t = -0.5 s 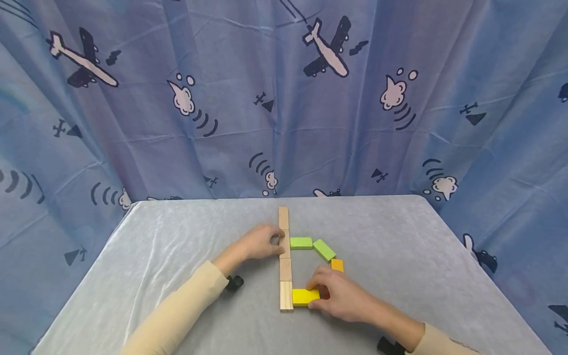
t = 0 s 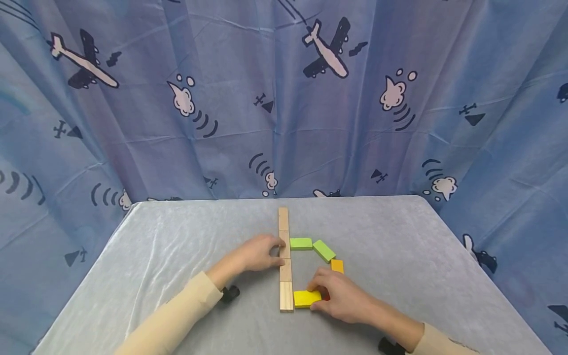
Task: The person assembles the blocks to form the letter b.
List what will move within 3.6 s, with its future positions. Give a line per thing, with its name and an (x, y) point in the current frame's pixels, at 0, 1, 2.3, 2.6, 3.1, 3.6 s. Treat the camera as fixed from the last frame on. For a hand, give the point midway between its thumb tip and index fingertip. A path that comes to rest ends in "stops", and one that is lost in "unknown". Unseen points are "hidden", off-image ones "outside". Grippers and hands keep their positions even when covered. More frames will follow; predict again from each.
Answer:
left hand: (295, 254) (297, 266) unknown
right hand: (317, 301) (318, 304) (317, 306) (316, 305) (318, 302) (339, 294)

